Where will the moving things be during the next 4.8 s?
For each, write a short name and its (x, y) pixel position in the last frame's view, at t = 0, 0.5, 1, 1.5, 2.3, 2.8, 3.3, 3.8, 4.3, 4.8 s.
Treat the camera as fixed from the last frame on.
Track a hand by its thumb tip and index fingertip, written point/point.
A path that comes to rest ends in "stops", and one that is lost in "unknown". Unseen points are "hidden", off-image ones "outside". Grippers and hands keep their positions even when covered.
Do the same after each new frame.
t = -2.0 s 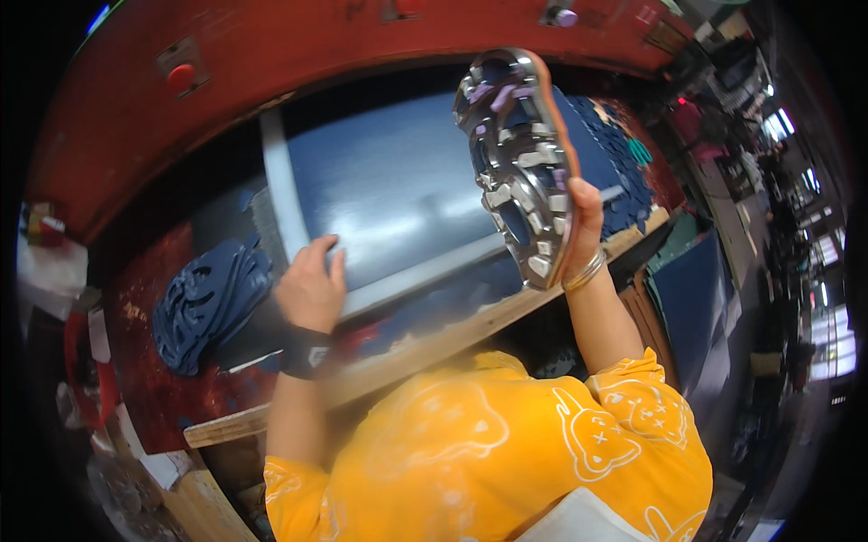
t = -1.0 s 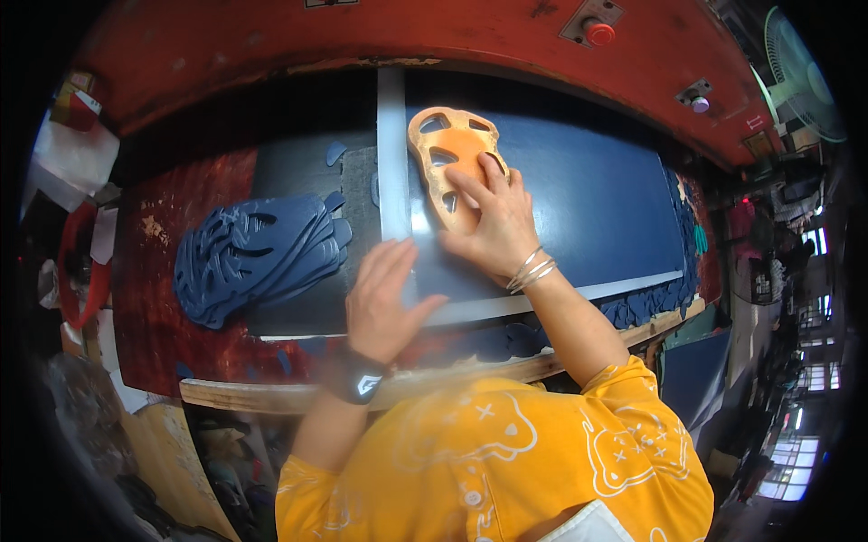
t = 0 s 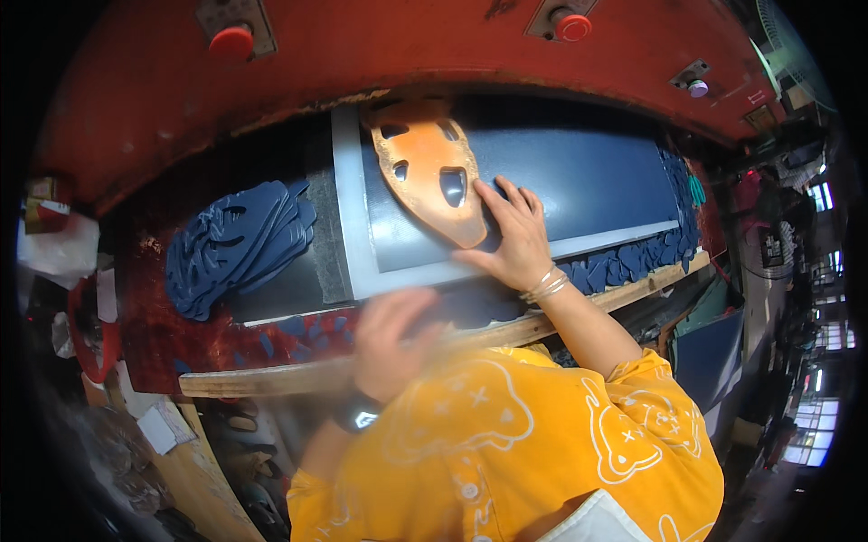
orange shoe-shaped cutting die: (426, 171) (436, 201) hidden hidden (441, 301) (533, 366) (553, 343) (542, 325) (552, 278) (552, 278)
red sliding press table with wooden edge: (448, 339) (460, 307) (466, 297) (468, 293) (491, 436) (491, 436) (491, 436) (491, 436) (496, 365) (499, 323)
left hand: (432, 324)/(428, 290) (451, 328)/(446, 321) (445, 321)/(435, 325) (444, 316)/(426, 324) (477, 397)/(410, 349) (491, 419)/(460, 395) (496, 434)/(476, 445) (494, 422)/(476, 440) (509, 387)/(500, 391) (491, 321)/(478, 328)
right hand: (465, 257)/(483, 184) (678, 165)/(720, 158) (670, 244)/(677, 227) (544, 324)/(545, 297) (440, 364)/(450, 299) (557, 407)/(539, 332) (547, 385)/(555, 330) (537, 369)/(543, 324) (724, 163)/(749, 173) (569, 319)/(568, 296)

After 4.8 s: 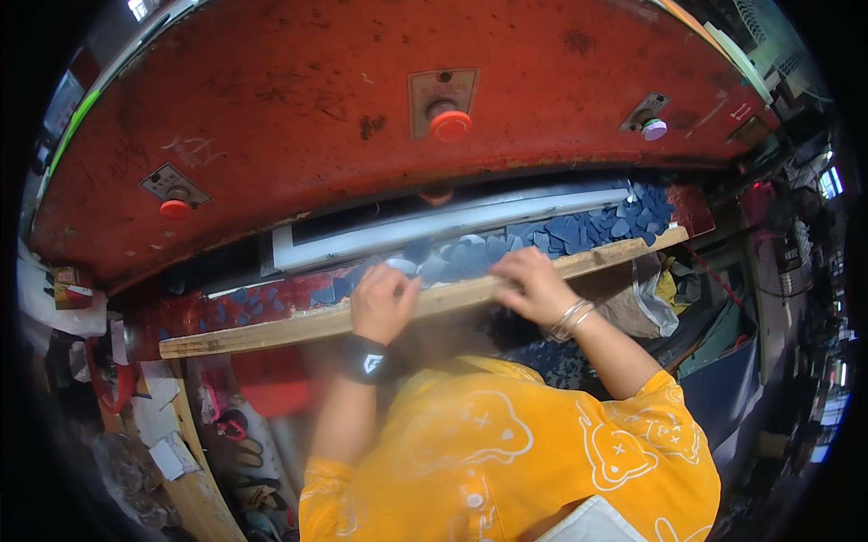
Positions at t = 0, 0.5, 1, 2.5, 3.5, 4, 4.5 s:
orange shoe-shaped cutting die: (435, 195) (435, 195) (429, 240) (534, 274) hidden hidden (538, 290)
red sliding press table with wooden edge: (441, 294) (443, 294) (456, 397) (456, 397) (527, 424) (531, 414) (515, 426)
left hand: (416, 280)/(404, 288) (417, 287)/(402, 297) (437, 339)/(419, 320) (450, 362)/(437, 372) (498, 419)/(486, 424) (496, 414)/(481, 424) (522, 391)/(511, 386)
right hand: (510, 281)/(506, 256) (492, 304)/(490, 276) (422, 292)/(429, 217) (554, 300)/(559, 250) (583, 402)/(585, 384) (571, 411)/(577, 392) (540, 330)/(552, 263)

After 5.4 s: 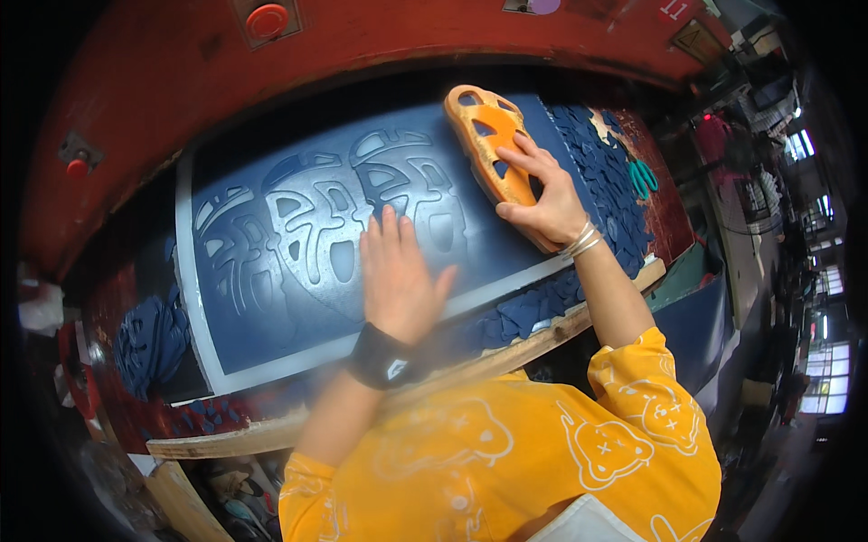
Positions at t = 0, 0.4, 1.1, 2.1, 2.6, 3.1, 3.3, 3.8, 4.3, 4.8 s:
orange shoe-shaped cutting die: (505, 163) (502, 174) (524, 242) (524, 242) (527, 297) (568, 320) (574, 317) (630, 313) (631, 298) (637, 312)
large navy blue sheet: (380, 230) (380, 230) (380, 230) (380, 230) (380, 230) (380, 230) (380, 230) (380, 230) (386, 287) (411, 326)
red sliding press table with wooden edge: (427, 377) (427, 377) (462, 365) (499, 372) (494, 454) stops
left hand: (446, 268)/(403, 219) (436, 291)/(405, 242) (435, 364)/(432, 363) (445, 380)/(429, 389) (530, 379)/(497, 339) (570, 377)/(546, 338) (568, 373)/(556, 358) (490, 409)/(480, 407) (257, 443)/(233, 437) (301, 506)/(275, 492)
right hand: (503, 210)/(499, 150) (524, 202)/(527, 152) (620, 214)/(681, 185) (524, 369)/(520, 353) (524, 355)/(539, 300) (574, 362)/(570, 295) (589, 353)/(575, 289) (674, 313)/(637, 288) (621, 334)/(629, 300) (598, 348)/(604, 322)

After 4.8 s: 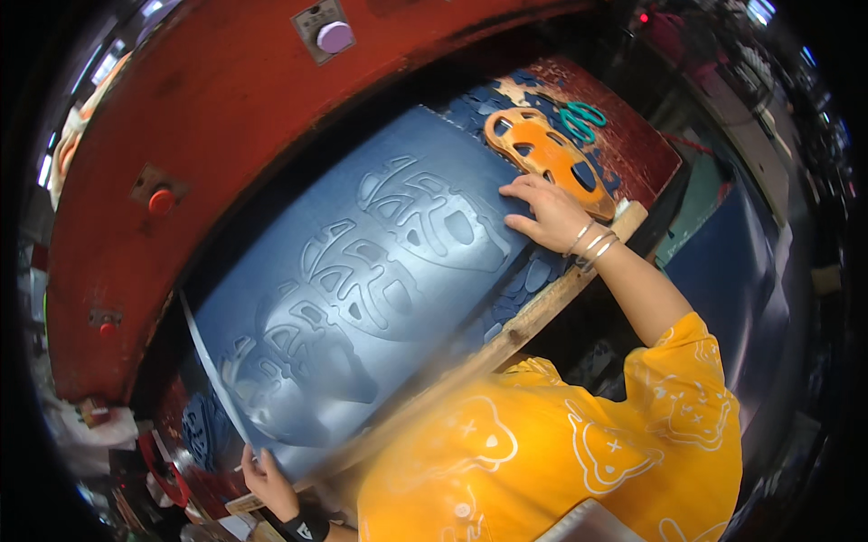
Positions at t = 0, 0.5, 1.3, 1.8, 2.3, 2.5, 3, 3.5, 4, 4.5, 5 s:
bunch of navy cut-out shoe uppers: (431, 217) (435, 220) (238, 169) (359, 288) (298, 281) (314, 280) (312, 280) (149, 275) (291, 353) (279, 354) (213, 338)
left hand: (255, 447)/(238, 437) (472, 253)/(472, 217) (193, 202)/(203, 178) (425, 339)/(419, 278) (275, 268)/(274, 241) (314, 272)/(318, 246) (300, 268)/(307, 242) (133, 295)/(134, 270) (356, 384)/(363, 346) (351, 388)/(356, 354) (190, 344)/(186, 328)
right hand: (511, 216)/(508, 186) (517, 230)/(511, 209) (464, 219)/(458, 200) (467, 309)/(444, 311) (432, 366)/(430, 350) (345, 284)/(356, 245) (364, 303)/(380, 286) (440, 259)/(448, 261) (406, 406)/(401, 402) (296, 292)/(300, 285) (275, 270)/(276, 264)

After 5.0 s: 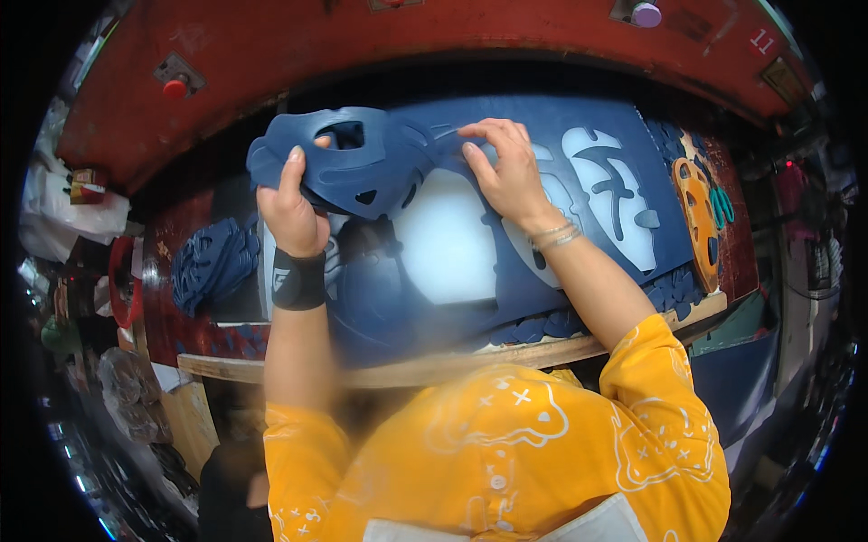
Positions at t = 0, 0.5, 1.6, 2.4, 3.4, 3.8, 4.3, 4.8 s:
bunch of navy cut-out shoe uppers: (346, 160) (391, 156) (236, 108) (192, 135) (211, 149) (318, 250) (331, 246) (301, 235)
left hand: (296, 152)/(300, 133) (383, 154)/(394, 130) (140, 109)/(188, 56) (125, 153)/(160, 104) (141, 158)/(158, 116) (362, 311)/(398, 264) (340, 272)/(341, 234) (302, 241)/(316, 219)
right hand: (465, 141)/(464, 137) (414, 194)/(436, 201) (355, 278)/(321, 237) (319, 263)/(319, 232) (417, 219)/(410, 199) (462, 223)/(465, 186) (428, 253)/(419, 220) (367, 252)/(365, 239)

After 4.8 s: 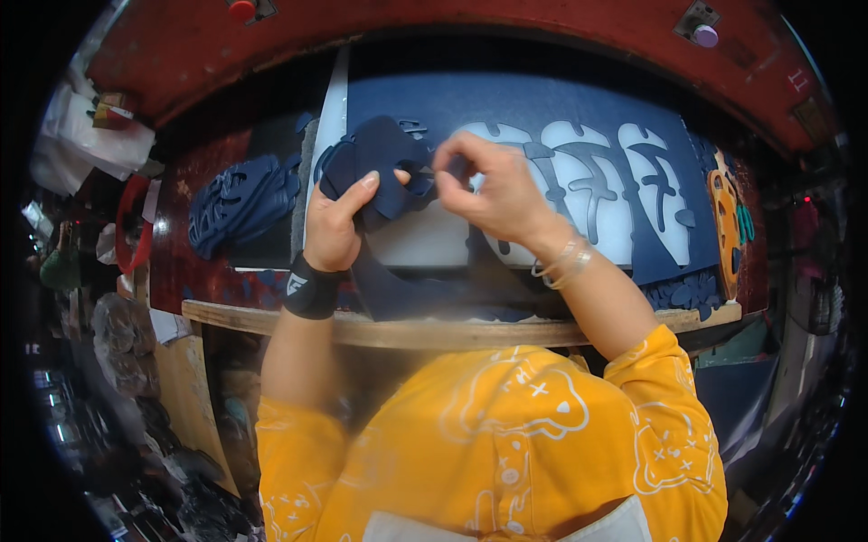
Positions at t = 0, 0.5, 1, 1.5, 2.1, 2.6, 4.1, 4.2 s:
orange shoe-shaped cutting die: (726, 232) (726, 232) (726, 232) (726, 232) (726, 232) (726, 232) (697, 301) (698, 305)
large navy blue sheet: (529, 190) (529, 190) (529, 190) (529, 190) (526, 200) (561, 238) (534, 179) (534, 179)
bunch of navy cut-out shoe uppers: (377, 165) (399, 162) (167, 123) (249, 171) (248, 180) stops
left hand: (368, 177)/(385, 158) (390, 161)/(399, 152) (129, 102)/(143, 74) (298, 142)/(267, 106) (335, 256)/(320, 229) (299, 326)/(287, 291) (417, 200)/(414, 166) (432, 201)/(430, 167)
right hand: (439, 196)/(439, 183) (411, 221)/(431, 207) (476, 252)/(487, 251) (557, 260)/(556, 247) (664, 285)/(676, 245) (682, 364)/(687, 348) (737, 309)/(707, 272) (735, 314)/(705, 277)

